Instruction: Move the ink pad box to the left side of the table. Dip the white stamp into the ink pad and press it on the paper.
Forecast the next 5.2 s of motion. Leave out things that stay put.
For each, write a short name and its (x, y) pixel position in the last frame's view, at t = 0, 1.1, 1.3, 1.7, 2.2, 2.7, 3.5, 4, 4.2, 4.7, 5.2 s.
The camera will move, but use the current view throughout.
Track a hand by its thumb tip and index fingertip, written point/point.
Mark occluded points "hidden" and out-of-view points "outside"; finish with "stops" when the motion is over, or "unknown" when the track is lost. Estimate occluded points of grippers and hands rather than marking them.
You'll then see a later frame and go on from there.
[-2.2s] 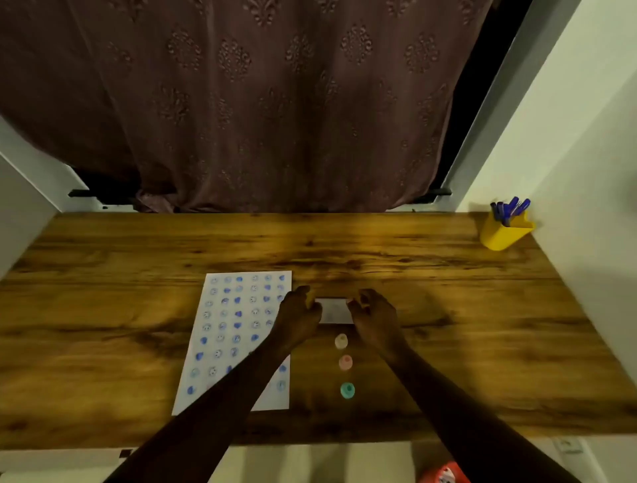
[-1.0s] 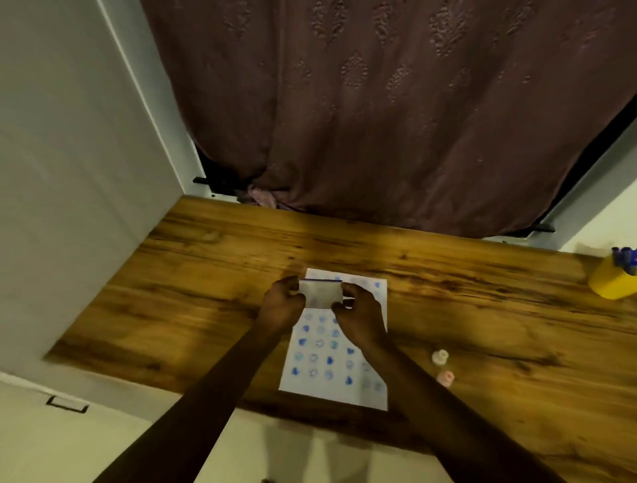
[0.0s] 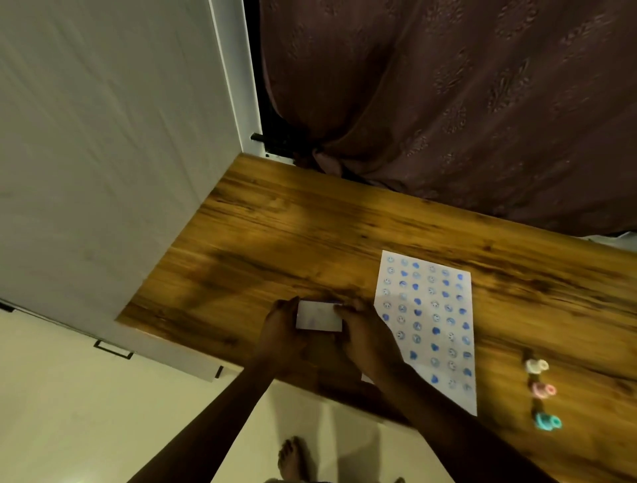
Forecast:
ink pad box with white lid: (320, 317) (321, 304) stops
small white stamp: (536, 367) (536, 367) (536, 367) (536, 367) (536, 367) (536, 367) (541, 363) (468, 345) (448, 342) (365, 318) (336, 310)
left hand: (308, 329)/(297, 303) (306, 321)/(305, 294) (304, 322)/(306, 295) (303, 320)/(304, 295) (306, 325)/(305, 298) (373, 327)/(369, 312) (473, 368)/(467, 344) (461, 355)/(464, 336) (441, 351)/(446, 335) (329, 339)/(329, 325) (280, 338)/(282, 327)
right hand: (335, 326)/(336, 297) (338, 290)/(339, 283) (337, 289)/(338, 278) (338, 290)/(340, 273) (343, 289)/(346, 280) (444, 328)/(443, 316) (544, 366)/(547, 376) (490, 339)/(484, 349) (461, 331)/(455, 343) (364, 324)/(365, 309) (334, 310)/(338, 307)

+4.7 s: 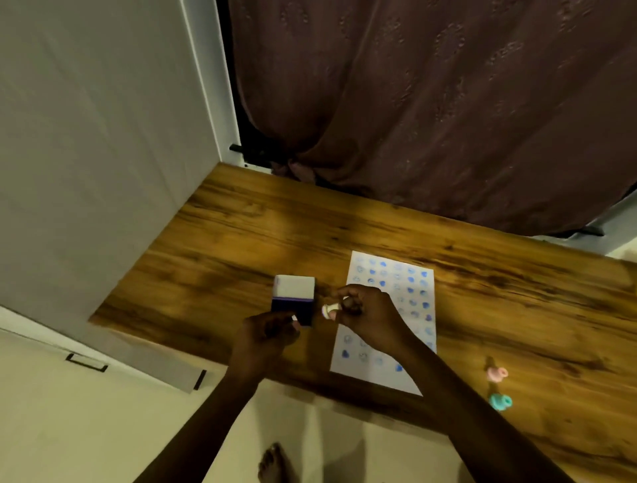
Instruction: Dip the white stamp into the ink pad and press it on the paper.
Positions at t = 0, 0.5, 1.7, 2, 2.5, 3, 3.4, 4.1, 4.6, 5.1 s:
small white stamp: (331, 310) (306, 306) (329, 306) (353, 359) (346, 364) (343, 365) (365, 343) (424, 351) (463, 363) (543, 371)
left hand: (297, 330)/(297, 316) (250, 330)/(252, 320) (270, 336)/(272, 323) (291, 342)/(292, 336) (303, 344)/(304, 337) (314, 343)/(317, 334) (327, 346)/(331, 338) (411, 359)/(418, 339) (461, 370)/(474, 356) (471, 366)/(481, 355)
right hand: (328, 314)/(330, 300) (304, 305)/(309, 302) (324, 304)/(330, 311) (347, 358)/(351, 362) (341, 365)/(347, 355) (339, 375)/(343, 355) (360, 344)/(364, 344) (429, 356)/(423, 347) (471, 356)/(460, 367) (543, 371)/(545, 374)

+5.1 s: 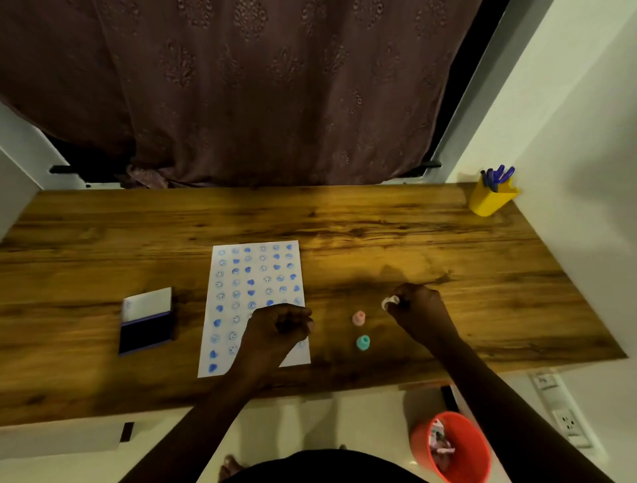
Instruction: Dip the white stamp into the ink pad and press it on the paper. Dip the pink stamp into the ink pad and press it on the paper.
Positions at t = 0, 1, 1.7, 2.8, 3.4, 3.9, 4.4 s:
small pink stamp: (359, 318) hidden (282, 312) (168, 327) (172, 331) (166, 320) (236, 344)
left hand: (312, 323)/(314, 311) (307, 326)/(307, 316) (270, 322)/(266, 302) (90, 375)/(95, 367) (105, 368)/(110, 358) (101, 362)/(106, 352) (153, 356)/(148, 347)
right hand: (388, 302)/(391, 304) (351, 315)/(359, 300) (273, 303)/(275, 313) (145, 330)/(158, 320) (158, 334)/(160, 321) (143, 327)/(158, 321) (212, 350)/(224, 349)

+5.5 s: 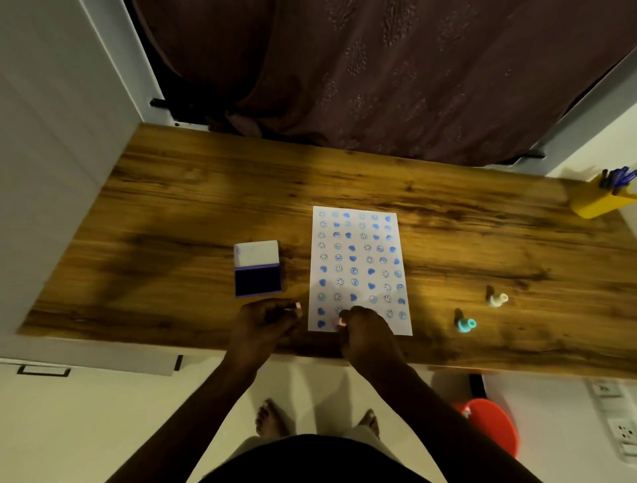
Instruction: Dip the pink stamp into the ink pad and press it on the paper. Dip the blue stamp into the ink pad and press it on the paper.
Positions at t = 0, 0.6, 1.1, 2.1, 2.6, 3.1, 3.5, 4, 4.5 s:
small pink stamp: (341, 321) (368, 300) (412, 309) (531, 314) (519, 303) stops
small turquoise blue stamp: (467, 325) (467, 325) (467, 325) (467, 325) (467, 325) (467, 325) (466, 323) (413, 315) (330, 285)
left hand: (299, 315)/(298, 307) (335, 317)/(334, 303) (398, 316)/(407, 301) (469, 333)/(472, 316) (467, 329)/(469, 313) (461, 324)/(457, 310) (459, 330)/(454, 315) (416, 317)/(412, 307) (297, 312)/(296, 303)
right hand: (337, 331)/(340, 312) (370, 298)/(370, 297) (413, 311)/(407, 303) (534, 312)/(530, 320) (523, 300)/(518, 301) (517, 310)/(518, 299) (467, 320)/(466, 313) (419, 304)/(414, 311) (327, 287)/(325, 279)

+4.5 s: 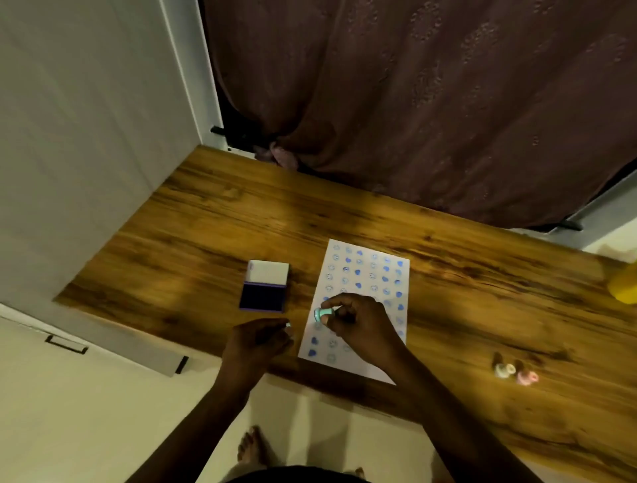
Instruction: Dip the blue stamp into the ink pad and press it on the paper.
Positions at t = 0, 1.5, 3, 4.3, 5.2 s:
small turquoise blue stamp: (324, 314) (255, 289) (355, 354) (373, 338) (432, 364)
left hand: (288, 333)/(289, 324) (215, 319)/(217, 312) (287, 333)/(287, 320) (320, 344)/(320, 329) (420, 368)/(422, 352)
right hand: (321, 315)/(321, 307) (251, 290)/(257, 284) (351, 354)/(353, 353) (362, 335)/(369, 349) (440, 374)/(436, 359)

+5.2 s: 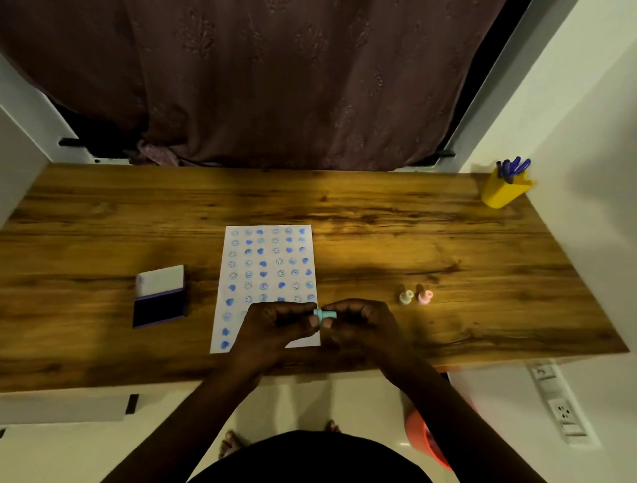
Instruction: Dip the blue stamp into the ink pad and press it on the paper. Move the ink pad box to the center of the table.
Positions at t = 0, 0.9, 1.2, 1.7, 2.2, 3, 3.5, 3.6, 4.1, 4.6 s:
ink pad box with white lid: (160, 296) (160, 296) (160, 296) (160, 296) (160, 296) (164, 295) (166, 295) (164, 295) (161, 300) (160, 310)
small turquoise blue stamp: (324, 315) (389, 290) (385, 297) stops
left hand: (312, 322)/(313, 307) (335, 322)/(337, 305) (327, 319)/(330, 306) (292, 311)/(292, 300) (178, 307)/(171, 296) (126, 298)/(132, 291) (129, 299)/(138, 290) (128, 300)/(138, 288) (122, 295)/(129, 291) (120, 317)/(125, 306)
right hand: (328, 322)/(325, 310) (391, 290)/(391, 280) (388, 296)/(383, 287) (351, 286)/(351, 275) (244, 279)/(246, 276) (179, 279)/(182, 276) (182, 281)/(182, 275) (182, 281)/(183, 275) (177, 288)/(182, 283) (180, 303)/(178, 298)

